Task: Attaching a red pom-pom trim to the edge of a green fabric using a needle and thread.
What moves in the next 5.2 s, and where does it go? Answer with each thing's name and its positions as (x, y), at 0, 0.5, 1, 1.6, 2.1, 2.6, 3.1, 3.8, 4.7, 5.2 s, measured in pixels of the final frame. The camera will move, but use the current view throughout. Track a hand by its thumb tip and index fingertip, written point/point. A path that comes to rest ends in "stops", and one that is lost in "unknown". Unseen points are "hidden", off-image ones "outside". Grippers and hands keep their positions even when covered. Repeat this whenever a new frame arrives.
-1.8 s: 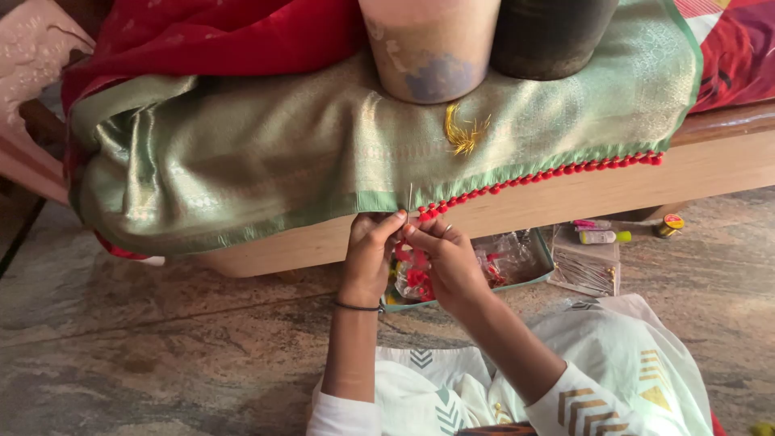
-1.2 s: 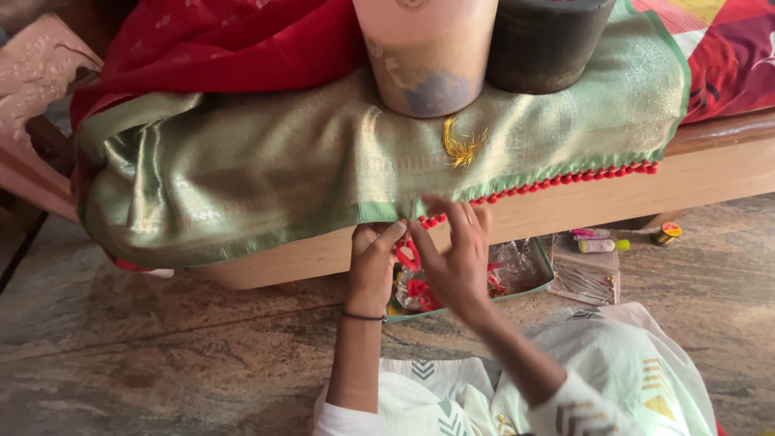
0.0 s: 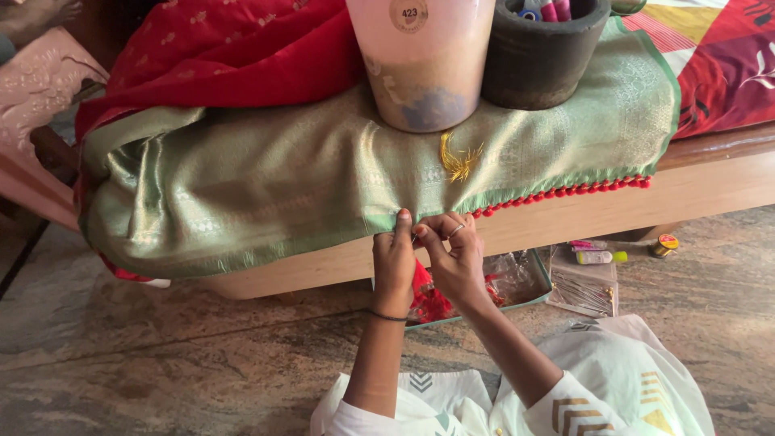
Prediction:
sewing needle: hidden hidden hidden (424, 219) (420, 221) (417, 214) (413, 208) (416, 182) (437, 186) hidden
red thread tassel: (420, 274) (419, 272) (418, 271) (427, 247) (428, 247) (423, 249) (415, 245) (408, 221) (419, 219) (419, 260)
left hand: (402, 212)/(414, 215) (402, 213)/(414, 214) (399, 211)/(413, 215) (409, 238)/(402, 212) (413, 233)/(420, 219) (411, 231)/(420, 225) (406, 232)/(417, 219) (400, 235)/(414, 226) (411, 237)/(387, 203) (406, 242)/(389, 241)
right hand: (419, 228)/(421, 232) (418, 229)/(419, 233) (418, 228)/(418, 232) (435, 209)/(436, 207) (427, 211)/(423, 205) (422, 195)/(422, 190) (423, 177)/(423, 174) (425, 158)/(427, 156) (455, 167)/(456, 160) (443, 307)/(438, 311)

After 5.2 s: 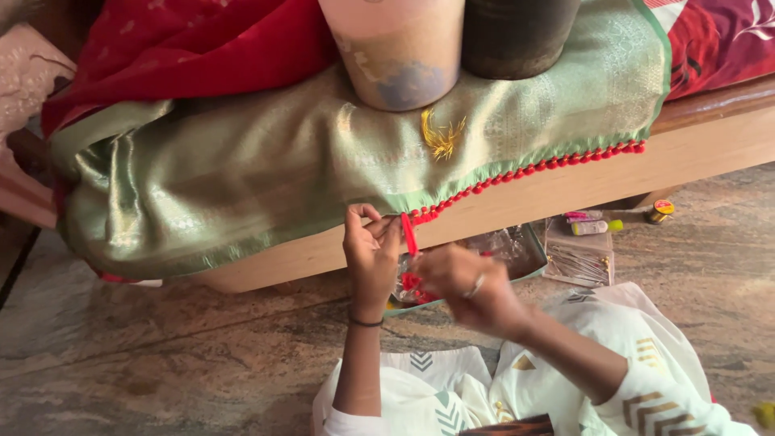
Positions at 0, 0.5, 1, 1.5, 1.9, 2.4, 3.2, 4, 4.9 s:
red thread tassel: (409, 235) (395, 235) (399, 225) (388, 224) (396, 234) (388, 243) (392, 231) (388, 240) (397, 234)
brown comb: (511, 428) (511, 428) (511, 428) (511, 428) (511, 428) (511, 428) (422, 255) (435, 218) (456, 256)
left hand: (396, 218)/(378, 218) (389, 229)/(372, 238) (381, 234)/(382, 221) (390, 234)/(387, 229) (378, 233)/(386, 219) (380, 228)/(388, 234) (380, 219)/(389, 225) (377, 219)/(385, 222) (386, 219)/(394, 228)
right hand: (435, 280)/(429, 284) (423, 242)/(411, 237) (401, 233)/(391, 237) (399, 235)/(409, 235) (395, 232)/(393, 243) (414, 318)/(417, 298) (441, 265)/(411, 234) (445, 243)/(419, 216) (456, 259)/(445, 245)

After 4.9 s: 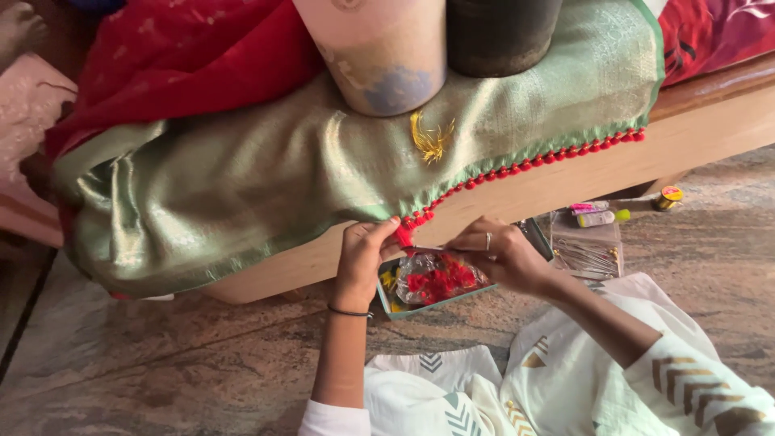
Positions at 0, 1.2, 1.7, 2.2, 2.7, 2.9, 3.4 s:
brown comb: (460, 252) (471, 233) (469, 255) (488, 332) (502, 388) stops
left hand: (392, 221)/(400, 230) (393, 225)/(395, 245) (391, 227)/(400, 239) (392, 234)/(404, 235) (391, 241)/(399, 237) (374, 243)/(377, 227) (388, 232)/(397, 239)
right hand: (462, 256)/(450, 244) (454, 221)/(456, 226) (454, 245)/(436, 245) (523, 426)/(527, 426) (388, 226)/(393, 234) (396, 239)/(406, 262) (396, 246)/(380, 246)

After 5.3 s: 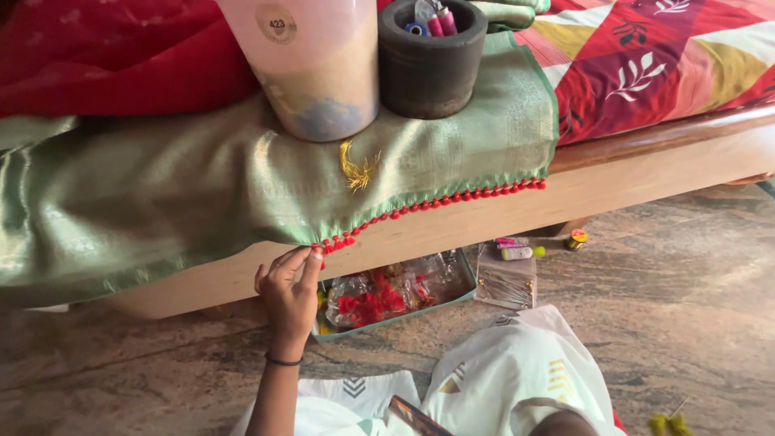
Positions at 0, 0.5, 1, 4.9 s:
green silk fabric with red trim: (264, 182) (261, 184) (266, 183) (282, 185)

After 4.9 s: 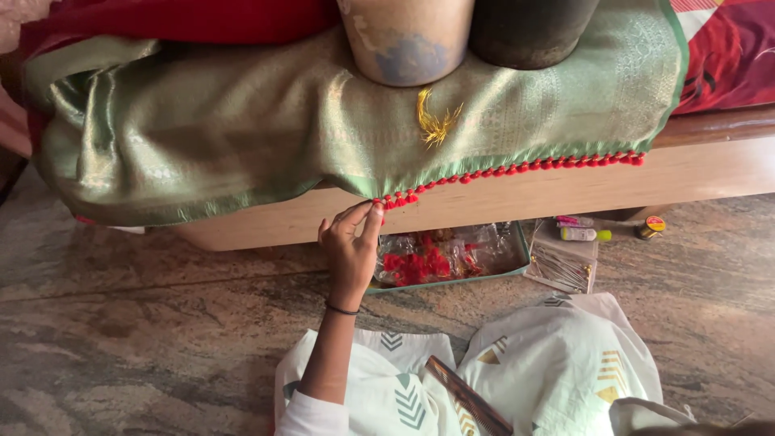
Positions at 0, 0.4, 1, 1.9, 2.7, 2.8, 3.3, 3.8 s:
green silk fabric with red trim: (339, 128) (340, 123) (345, 127) (355, 122) (351, 121) (351, 121) (345, 123) (346, 128)
left hand: (379, 208)/(379, 207) (382, 204)/(382, 202) (380, 209)/(391, 214) (390, 215)/(391, 210) (387, 208)/(399, 209) (388, 209)/(401, 211) (386, 210)/(393, 210) (386, 214)/(385, 211)

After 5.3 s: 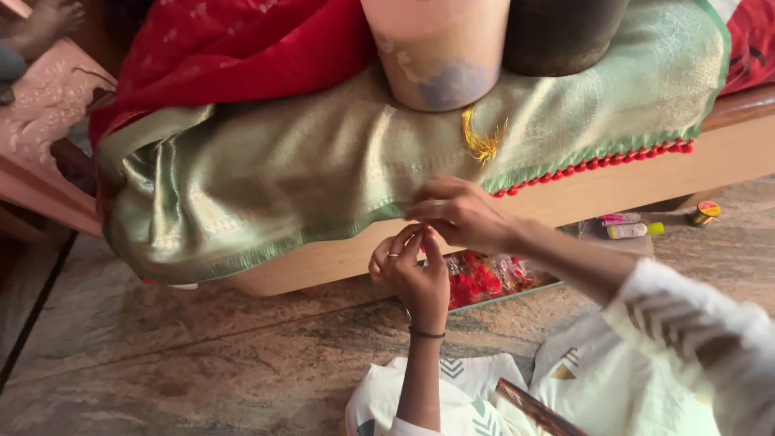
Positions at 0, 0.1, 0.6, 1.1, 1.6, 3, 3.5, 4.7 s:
right hand: (426, 230)/(413, 223) (445, 231)/(434, 225) (462, 244)/(455, 233) (454, 228)/(443, 219) (438, 217)/(437, 215) (438, 232)/(438, 230) (433, 231)/(429, 222) (436, 236)/(436, 238)

